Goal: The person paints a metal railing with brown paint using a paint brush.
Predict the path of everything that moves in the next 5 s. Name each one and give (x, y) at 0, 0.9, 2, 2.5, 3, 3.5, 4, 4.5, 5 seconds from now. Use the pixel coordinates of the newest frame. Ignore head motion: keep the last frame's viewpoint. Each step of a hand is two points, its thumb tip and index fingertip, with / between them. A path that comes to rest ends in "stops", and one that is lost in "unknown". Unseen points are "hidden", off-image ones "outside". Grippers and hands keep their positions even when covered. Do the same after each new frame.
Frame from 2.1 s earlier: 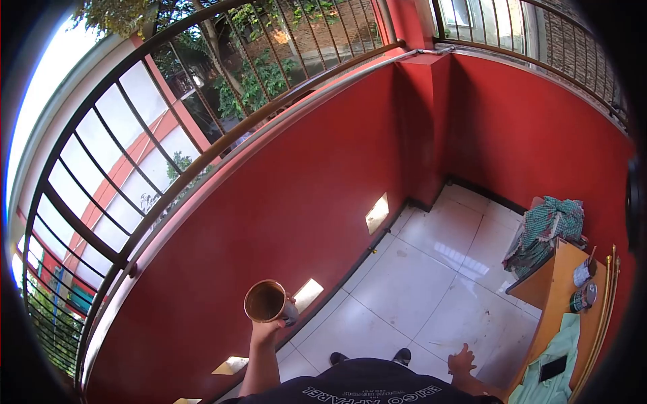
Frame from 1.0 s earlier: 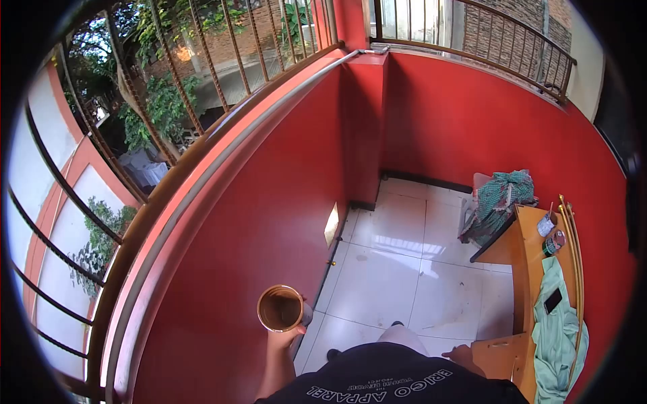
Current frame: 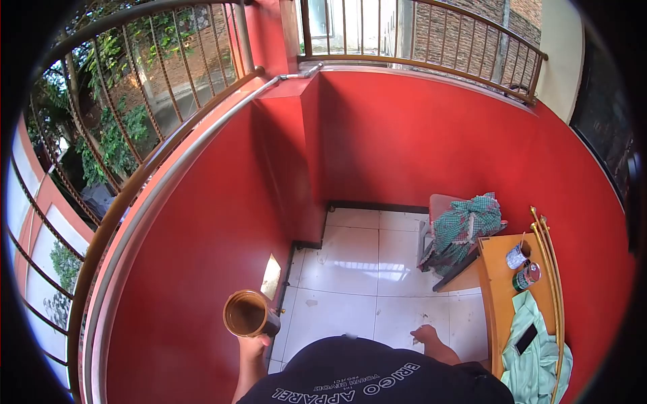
plastic cup of brown paint: (249, 314) (195, 387) outside outside hidden outside outside outside outside
paint brush with pale yellow handle: hidden hidden outside outside outside outside (185, 393) outside outside
left hand: (268, 342)/(256, 304) outside/(196, 371) unknown
right hand: (409, 335)/(416, 335) (384, 403)/(391, 403) outside outside outside outside (186, 393)/(185, 385) outside outside

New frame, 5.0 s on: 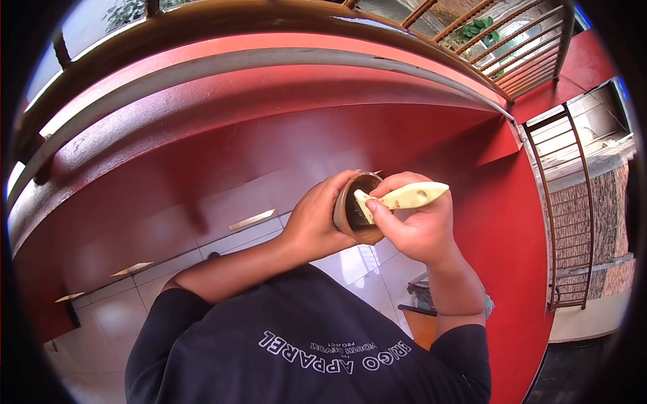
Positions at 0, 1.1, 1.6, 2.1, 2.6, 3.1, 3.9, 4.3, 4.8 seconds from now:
plastic cup of brown paint: (357, 207) (366, 213) (336, 178) (260, 180) (253, 192) (253, 197) stops
paint brush with pale yellow handle: (384, 202) (462, 206) (448, 150) (481, 55) outside (463, 9) (456, 3) (481, 6) (440, 20)
left hand: (372, 238)/(358, 175) (374, 248)/(360, 184) (355, 240)/(342, 147) (250, 250)/(281, 150) (238, 262)/(279, 170) stops
right hand: (377, 200)/(380, 194) (473, 197)/(480, 192) (473, 163)/(470, 158) (498, 75)/(501, 71) (496, 12)/(504, 14) (464, 22)/(475, 19) (456, 24)/(471, 15) (484, 20)/(497, 19) (445, 31)/(460, 28)

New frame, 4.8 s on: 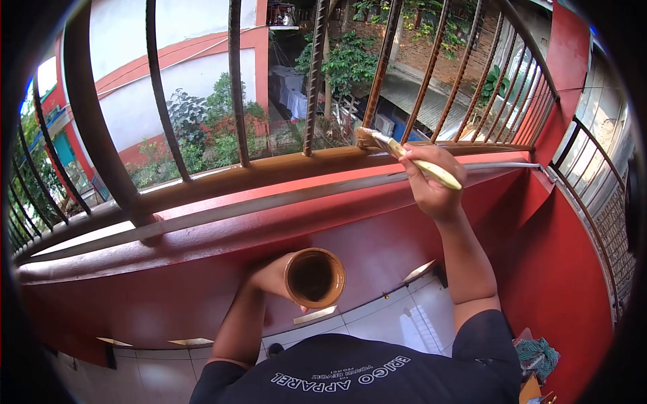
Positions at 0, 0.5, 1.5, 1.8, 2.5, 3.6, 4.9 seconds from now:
paint brush with pale yellow handle: (400, 153) (432, 73) (437, 91) (431, 62) (410, 79) (439, 6) (443, 29)
right hand: (406, 157)/(412, 153) (431, 95)/(432, 93) (441, 102)/(448, 97) (448, 64)/(449, 61) (412, 93)/(413, 87) (435, 16)/(437, 9) (440, 26)/(448, 25)

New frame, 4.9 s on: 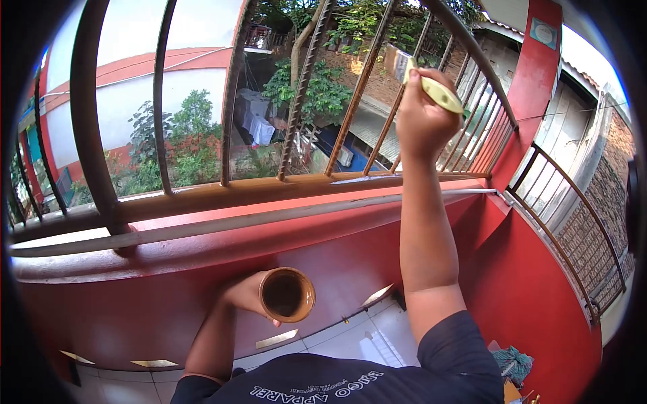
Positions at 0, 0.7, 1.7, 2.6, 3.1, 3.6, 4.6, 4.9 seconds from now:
paint brush with pale yellow handle: (414, 76) (396, 74) (347, 182) (364, 169) (335, 173) (334, 163) (391, 64) (420, 67)
right hand: (412, 73)/(420, 72) (393, 78)/(397, 74) (357, 184)/(356, 182) (370, 173)/(374, 169) (339, 177)/(341, 174) (341, 170)/(340, 164) (395, 70)/(393, 63) (421, 76)/(428, 71)

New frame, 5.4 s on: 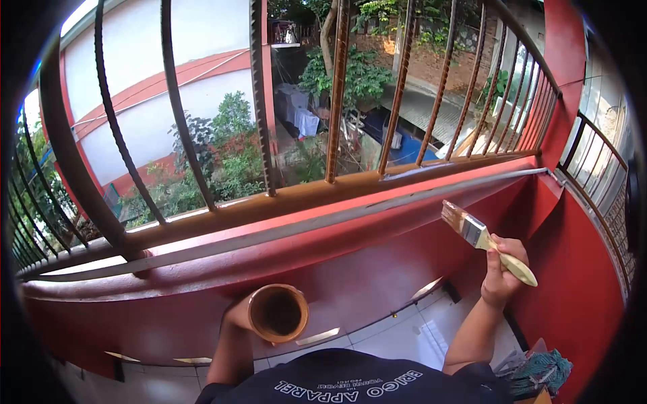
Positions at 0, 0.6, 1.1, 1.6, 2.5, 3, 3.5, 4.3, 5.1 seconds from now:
plastic cup of brown paint: (278, 313) (316, 312) (349, 316) (414, 309) (412, 305) (351, 311) (321, 306) stops
paint brush with pale yellow handle: (484, 239) (468, 285) (455, 282) (462, 294) (442, 294) (430, 213) (382, 177) (395, 177) (437, 76)
left hand: (269, 344)/(293, 293) (316, 344)/(329, 295) (369, 341)/(351, 299) (423, 323)/(410, 290) (408, 313)/(406, 286) (353, 334)/(357, 287) (310, 334)/(331, 285) (306, 307)/(330, 286) (305, 318)/(332, 289)
right hand: (490, 250)/(500, 248) (470, 289)/(474, 286) (459, 285)/(461, 282) (466, 298)/(473, 291) (444, 292)/(447, 290) (438, 227)/(448, 219) (389, 179)/(392, 178) (401, 180)/(408, 177) (430, 88)/(432, 81)

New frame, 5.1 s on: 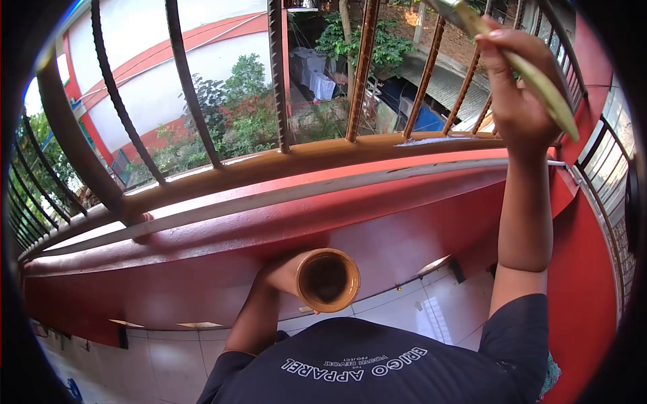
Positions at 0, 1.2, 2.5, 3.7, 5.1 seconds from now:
plastic cup of brown paint: (327, 280) (325, 282) (323, 290) (440, 303) (405, 283)
paint brush with pale yellow handle: (485, 32) (393, 61) (375, 165) (474, 296) (481, 273)
left hand: (311, 292)/(342, 260) (310, 310)/(346, 270) (308, 322)/(344, 276) (438, 317)/(443, 281) (415, 310)/(403, 260)
right hand: (476, 45)/(480, 36) (415, 81)/(406, 73) (396, 192)/(383, 184) (470, 293)/(476, 291) (501, 275)/(500, 272)

